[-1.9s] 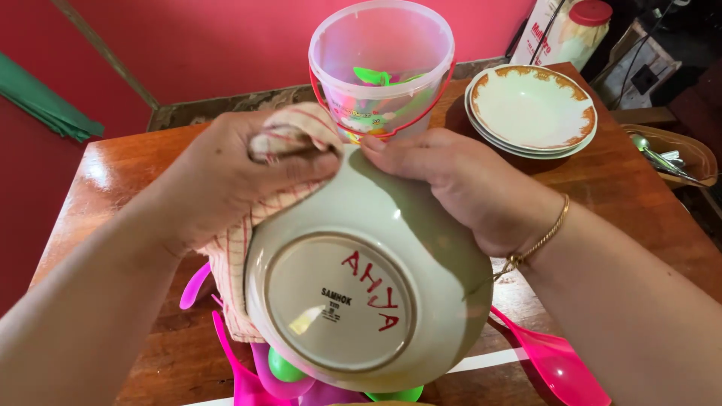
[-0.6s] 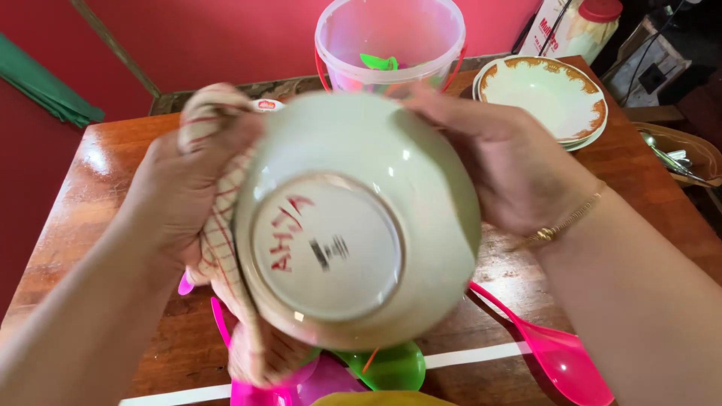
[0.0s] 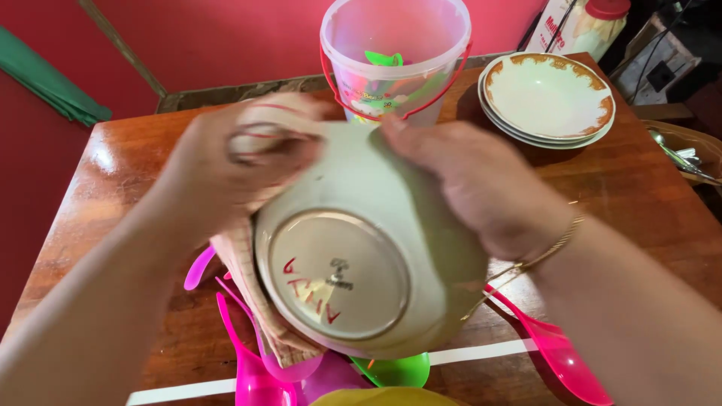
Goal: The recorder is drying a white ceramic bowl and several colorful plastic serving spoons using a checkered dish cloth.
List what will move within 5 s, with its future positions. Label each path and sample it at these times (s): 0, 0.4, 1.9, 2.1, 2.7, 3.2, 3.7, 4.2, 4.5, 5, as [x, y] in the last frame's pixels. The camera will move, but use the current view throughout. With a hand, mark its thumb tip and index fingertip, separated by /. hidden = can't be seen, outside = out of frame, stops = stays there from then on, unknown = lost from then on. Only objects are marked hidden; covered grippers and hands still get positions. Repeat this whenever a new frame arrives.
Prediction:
white ceramic bowl with red logos: [370, 242] [376, 255] [345, 203] [361, 223] [390, 250] [363, 205] [382, 246] [343, 196] [367, 258] [393, 271]
checkered dish cloth: [243, 242] [247, 244] [238, 264] [250, 261] [264, 248] [253, 258] [251, 256] [242, 263] [242, 259] [270, 269]
left hand: [317, 164]/[320, 143] [342, 169]/[338, 160] [223, 152]/[242, 157] [268, 139]/[269, 137] [343, 177]/[345, 165] [259, 137]/[263, 140] [299, 168]/[303, 165] [228, 147]/[245, 152] [307, 142]/[309, 138] [335, 183]/[342, 177]
right hand: [394, 125]/[374, 172] [378, 135]/[356, 160] [431, 129]/[389, 137] [404, 133]/[371, 141] [379, 146]/[359, 166] [422, 107]/[388, 130] [399, 116]/[380, 154] [424, 118]/[384, 141] [360, 140]/[344, 176] [365, 160]/[361, 201]

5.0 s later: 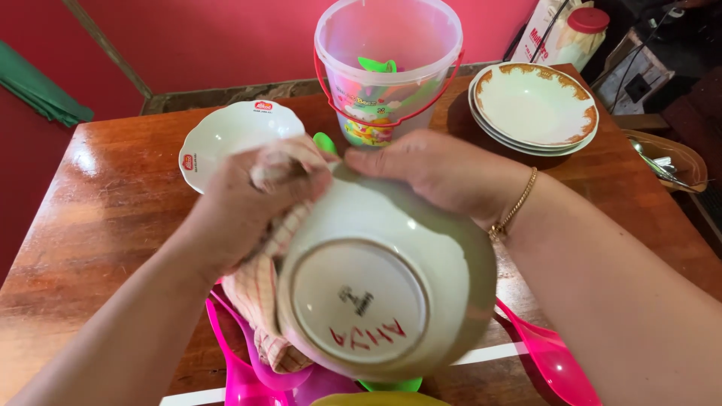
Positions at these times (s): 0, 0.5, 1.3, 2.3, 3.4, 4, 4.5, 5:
white ceramic bowl with red logos: [386, 271] [345, 215] [366, 235] [375, 241] [376, 253] [297, 130] [312, 165] [380, 167]
checkered dish cloth: [259, 271] [239, 269] [244, 258] [247, 248] [255, 246] [320, 290] [290, 285] [298, 292]
left hand: [327, 183]/[333, 177] [243, 145]/[248, 148] [284, 128]/[291, 133] [303, 153]/[306, 151] [345, 172]/[340, 160] [262, 156]/[327, 164] [255, 183]/[266, 172] [295, 177]/[310, 188]
right hand: [357, 159]/[353, 200] [394, 114]/[358, 133] [398, 90]/[350, 137] [365, 115]/[347, 153] [372, 129]/[357, 179] [309, 154]/[322, 176] [313, 227]/[326, 217] [449, 178]/[455, 149]

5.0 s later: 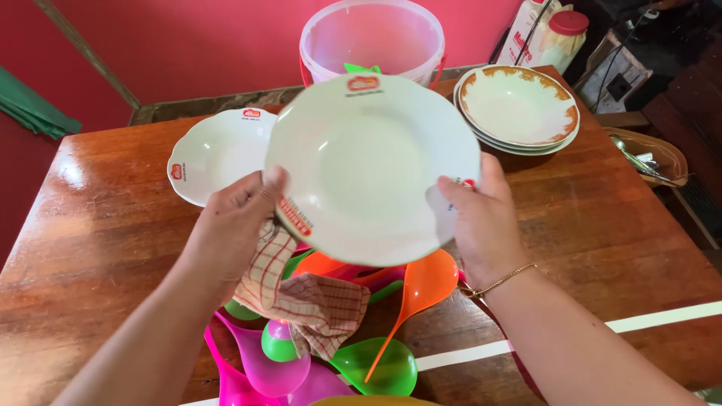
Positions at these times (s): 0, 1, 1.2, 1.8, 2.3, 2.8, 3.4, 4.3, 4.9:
white ceramic bowl with red logos: [372, 169] [539, 119] [542, 97] [524, 94] [533, 94] [528, 99] stops
checkered dish cloth: [296, 295] [327, 310] [327, 310] [327, 310] [327, 310] [327, 310] [310, 313] [277, 294] [277, 221]
light green plastic serving spoon: hidden hidden hidden hidden hidden [365, 155] [342, 182] [347, 163] [355, 145]
left hand: [290, 181]/[304, 192] [471, 128]/[464, 101] [477, 111]/[466, 82] [471, 103]/[470, 78] [495, 120]/[456, 80] [439, 174]/[440, 166] [329, 236]/[305, 193] [251, 178]/[237, 183] [268, 115]/[258, 114]
right hand: [440, 179]/[446, 150] [590, 143]/[591, 124] [586, 117]/[586, 95] [560, 108]/[564, 98] [559, 111]/[588, 103] [486, 165]/[497, 149] [341, 220]/[333, 189] [344, 213]/[341, 199] [364, 190]/[355, 175]

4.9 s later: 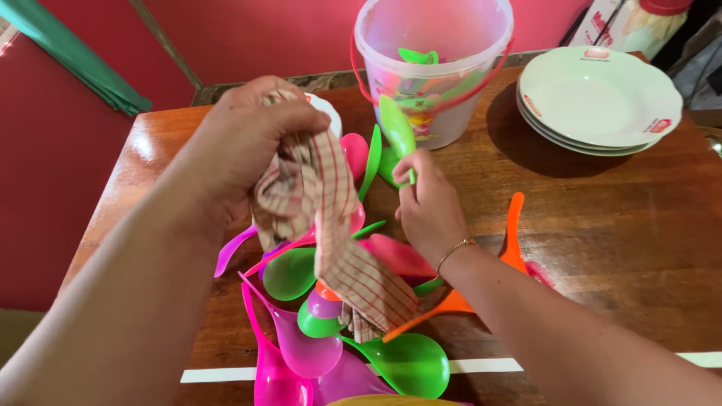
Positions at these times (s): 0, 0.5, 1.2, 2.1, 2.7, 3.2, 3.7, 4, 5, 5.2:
checkered dish cloth: [322, 214] [346, 189] [284, 205] [351, 261] [374, 231] [326, 227] [356, 232] [290, 217] [352, 221] [280, 223]
light green plastic serving spoon: [402, 141] [403, 151] [383, 195] [379, 207] [395, 206] [362, 249] [355, 203] [369, 222] [334, 202] [313, 249]
left hand: [319, 112]/[309, 111] [300, 104]/[322, 111] [260, 169]/[248, 153] [372, 233]/[360, 202] [382, 218]/[371, 203] [340, 236]/[331, 206] [358, 234]/[348, 206] [298, 192]/[283, 194] [345, 235]/[330, 210] [291, 187]/[283, 188]
right hand: [407, 186]/[399, 171] [368, 168]/[357, 166] [399, 217]/[395, 187] [389, 271]/[386, 207] [385, 250]/[376, 205] [369, 288]/[368, 236] [373, 257]/[360, 229] [379, 241]/[362, 206] [354, 244]/[344, 246] [337, 258]/[320, 256]

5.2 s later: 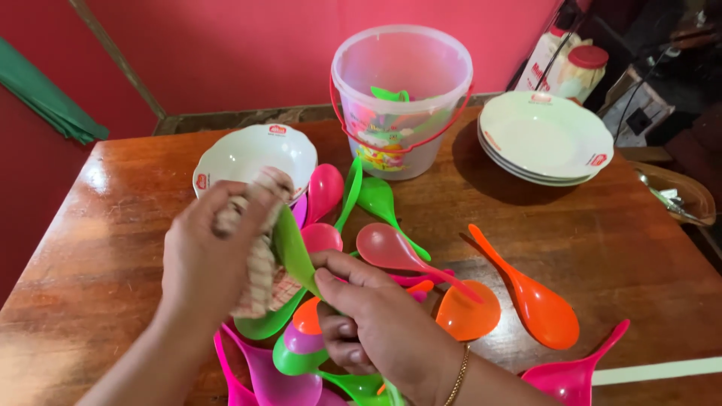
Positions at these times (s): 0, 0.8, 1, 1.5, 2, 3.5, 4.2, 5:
checkered dish cloth: [257, 242] [269, 254] [239, 199] [338, 260] [296, 226] [361, 308] [310, 273] [304, 229]
light green plastic serving spoon: [302, 262] [301, 227] [353, 227] [340, 228] [342, 242] [391, 201] [352, 218] [358, 284]
left hand: [274, 203]/[265, 204] [242, 178]/[271, 182] [231, 162]/[248, 171] [346, 264]/[339, 240] [313, 214]/[298, 200] [392, 290]/[331, 182] [333, 219]/[309, 173] [312, 233]/[296, 212]
right hand: [322, 274]/[304, 273] [339, 260]/[312, 246] [348, 266]/[370, 214] [345, 277]/[342, 263] [356, 257]/[352, 241] [408, 140]/[382, 138] [372, 159]/[347, 153] [331, 287]/[318, 231]

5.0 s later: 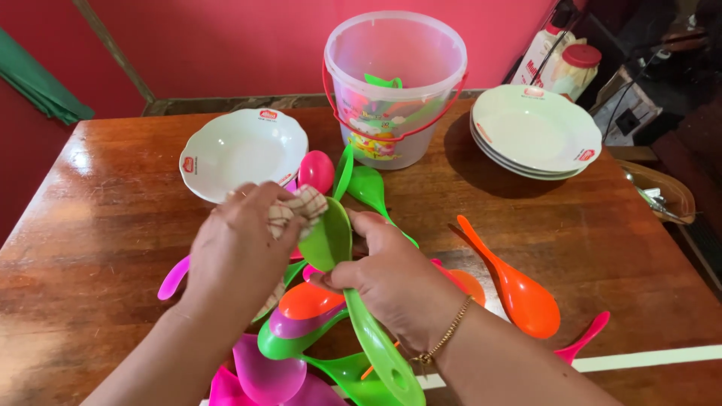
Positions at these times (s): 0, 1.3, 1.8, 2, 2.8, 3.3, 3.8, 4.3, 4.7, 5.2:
checkered dish cloth: [291, 220] [291, 219] [300, 204] [373, 213] [346, 276] [332, 279] [335, 237] [305, 217] [291, 219] [309, 225]
light green plastic serving spoon: [344, 276] [336, 257] [346, 247] [409, 307] [358, 177] [366, 153] [370, 187] [335, 238] [331, 235] [336, 241]
left hand: [299, 224]/[284, 202] [302, 183]/[282, 178] [318, 174]/[299, 175] [379, 225]/[360, 196] [348, 212]/[328, 207] [366, 246]/[342, 211] [361, 232]/[334, 206] [308, 225]/[289, 206] [296, 240]/[288, 213] [315, 237]/[297, 218]
right hand: [317, 278]/[305, 221] [329, 254]/[322, 265] [329, 240]/[328, 254] [341, 213]/[339, 240] [360, 186]/[369, 182] [365, 151]/[354, 147] [351, 181]/[357, 174] [332, 256]/[311, 215] [335, 263]/[312, 218] [329, 251]/[311, 212]

